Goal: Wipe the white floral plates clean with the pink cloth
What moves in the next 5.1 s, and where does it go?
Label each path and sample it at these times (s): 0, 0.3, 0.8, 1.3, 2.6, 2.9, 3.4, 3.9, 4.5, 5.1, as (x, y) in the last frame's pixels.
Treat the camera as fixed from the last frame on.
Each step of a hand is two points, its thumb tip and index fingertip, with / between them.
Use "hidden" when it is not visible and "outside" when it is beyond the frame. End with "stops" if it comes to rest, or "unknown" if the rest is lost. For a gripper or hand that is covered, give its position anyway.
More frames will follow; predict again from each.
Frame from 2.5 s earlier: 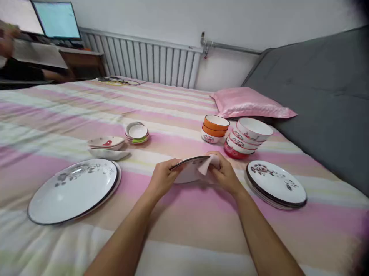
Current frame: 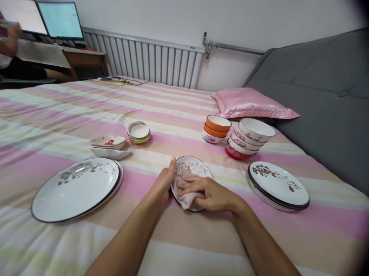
small white floral plate: (192, 182) (192, 182) (193, 183) (193, 183) hidden (192, 184) (192, 184) (193, 183) (192, 183) (173, 157)
pink cloth: (187, 190) (194, 198) (211, 173) (192, 166) (189, 195) (205, 162) (191, 166) (184, 183) (202, 194) (226, 162)
right hand: (195, 200)/(176, 199) (207, 203)/(189, 209) (219, 178)/(206, 181) (204, 176)/(189, 167) (191, 197)/(187, 190) (212, 160)/(214, 154) (194, 175)/(188, 169) (193, 192)/(188, 193) (210, 193)/(207, 195) (234, 155)/(237, 152)

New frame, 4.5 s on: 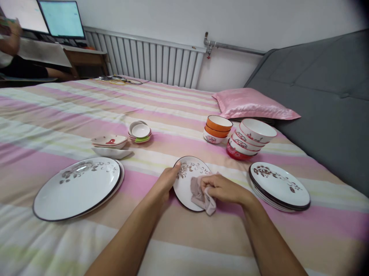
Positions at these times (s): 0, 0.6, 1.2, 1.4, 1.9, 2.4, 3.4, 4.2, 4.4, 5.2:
small white floral plate: (193, 183) (175, 156) (198, 188) (197, 189) (194, 190) (195, 190) (197, 189) (192, 183) (191, 184) (189, 185)
pink cloth: (203, 194) (227, 162) (232, 160) (217, 169) (191, 175) (184, 185) (198, 189) (177, 157) (184, 160) (196, 171)
left hand: (183, 162)/(187, 172) (168, 151)/(172, 154) (203, 219)/(208, 186) (198, 215)/(199, 176) (182, 165)/(180, 168) (182, 163)/(181, 170) (196, 210)/(200, 177) (180, 159)/(178, 147) (188, 165)/(186, 151) (212, 187)/(213, 168)
right hand: (211, 193)/(208, 195) (236, 155)/(238, 152) (240, 153)/(244, 151) (218, 158)/(220, 156) (191, 184)/(189, 166) (179, 199)/(174, 180) (209, 164)/(207, 174) (210, 156)/(190, 160) (210, 158)/(186, 161) (213, 157)/(189, 158)

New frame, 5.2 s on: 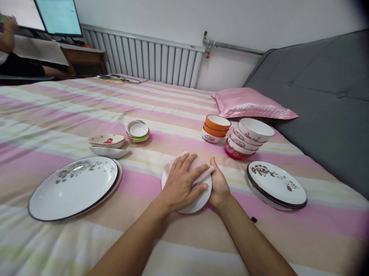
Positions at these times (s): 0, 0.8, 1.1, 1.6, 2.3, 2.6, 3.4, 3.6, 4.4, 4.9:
small white floral plate: (187, 184) (185, 182) (185, 182) (185, 182) (184, 181) (184, 182) (187, 182) (188, 178) (190, 171) (207, 184)
pink cloth: (193, 170) (190, 175) (190, 175) (200, 187) (202, 187) (200, 180) (192, 170) (190, 166) (181, 163) (200, 180)
left hand: (209, 186)/(210, 167) (211, 213)/(213, 205) (211, 206)/(212, 209) (208, 203)/(205, 179) (212, 208)/(213, 179) (209, 197)/(207, 170) (197, 173)/(189, 156) (193, 169)/(184, 152) (176, 160)/(175, 149) (212, 198)/(206, 159)
right hand: (210, 156)/(187, 157) (209, 158)/(192, 167) (209, 158)/(191, 166) (209, 158)/(193, 164) (207, 158)/(187, 162) (205, 158)/(187, 161) (200, 162)/(186, 160) (202, 161)/(188, 158) (206, 168)/(199, 154) (212, 155)/(203, 157)

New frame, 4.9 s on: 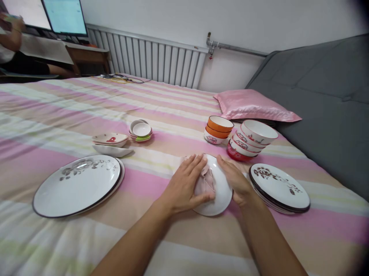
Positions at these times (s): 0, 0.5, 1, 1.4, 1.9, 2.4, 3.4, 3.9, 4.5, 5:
small white floral plate: (210, 185) (205, 181) (197, 175) (197, 175) (198, 167) (206, 176) (198, 174) (197, 173) (196, 173) (178, 197)
pink cloth: (204, 181) (199, 175) (188, 164) (183, 165) (182, 161) (196, 169) (186, 166) (177, 176) (185, 178) (170, 184)
left hand: (215, 198)/(209, 160) (207, 183)/(207, 158) (195, 167)/(188, 146) (186, 159)/(176, 150) (190, 163)/(175, 144) (202, 176)/(197, 149) (194, 170)/(182, 151) (193, 185)/(185, 169) (199, 178)/(197, 176) (203, 184)/(199, 173)
right hand: (216, 156)/(206, 158) (212, 158)/(203, 158) (211, 160)/(201, 157) (213, 159)/(202, 156) (217, 160)/(206, 155) (213, 161)/(207, 164) (214, 157)/(205, 157) (215, 164)/(204, 161) (212, 163)/(204, 160) (194, 182)/(191, 180)

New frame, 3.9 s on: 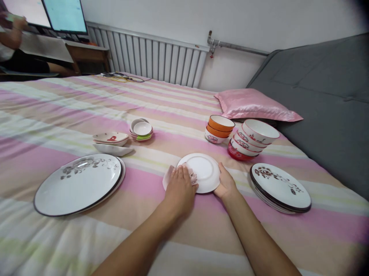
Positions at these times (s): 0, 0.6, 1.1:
small white floral plate: (198, 172) (197, 172) (179, 197)
pink cloth: (178, 176) (186, 177) (171, 183)
left hand: (194, 184)/(186, 168) (200, 177)/(198, 175) (205, 183)/(200, 172)
right hand: (216, 163)/(205, 160) (213, 162)/(205, 159) (195, 181)/(193, 179)

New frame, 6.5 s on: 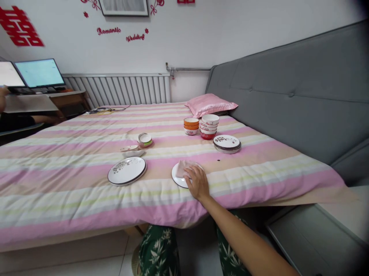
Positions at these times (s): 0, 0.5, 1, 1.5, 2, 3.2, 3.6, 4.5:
small white floral plate: (187, 175) (187, 175) (187, 175) (186, 172) (187, 171) (184, 159) (189, 159) (188, 162)
pink cloth: (184, 169) (184, 169) (184, 169) (183, 167) (183, 164) (190, 153) (197, 148) (194, 148)
right hand: (187, 176)/(186, 169) (187, 176)/(186, 170) (187, 176)/(186, 169) (183, 169)/(186, 164) (180, 168)/(180, 160) (188, 164)/(187, 151) (196, 152)/(198, 141) (194, 150)/(192, 143)

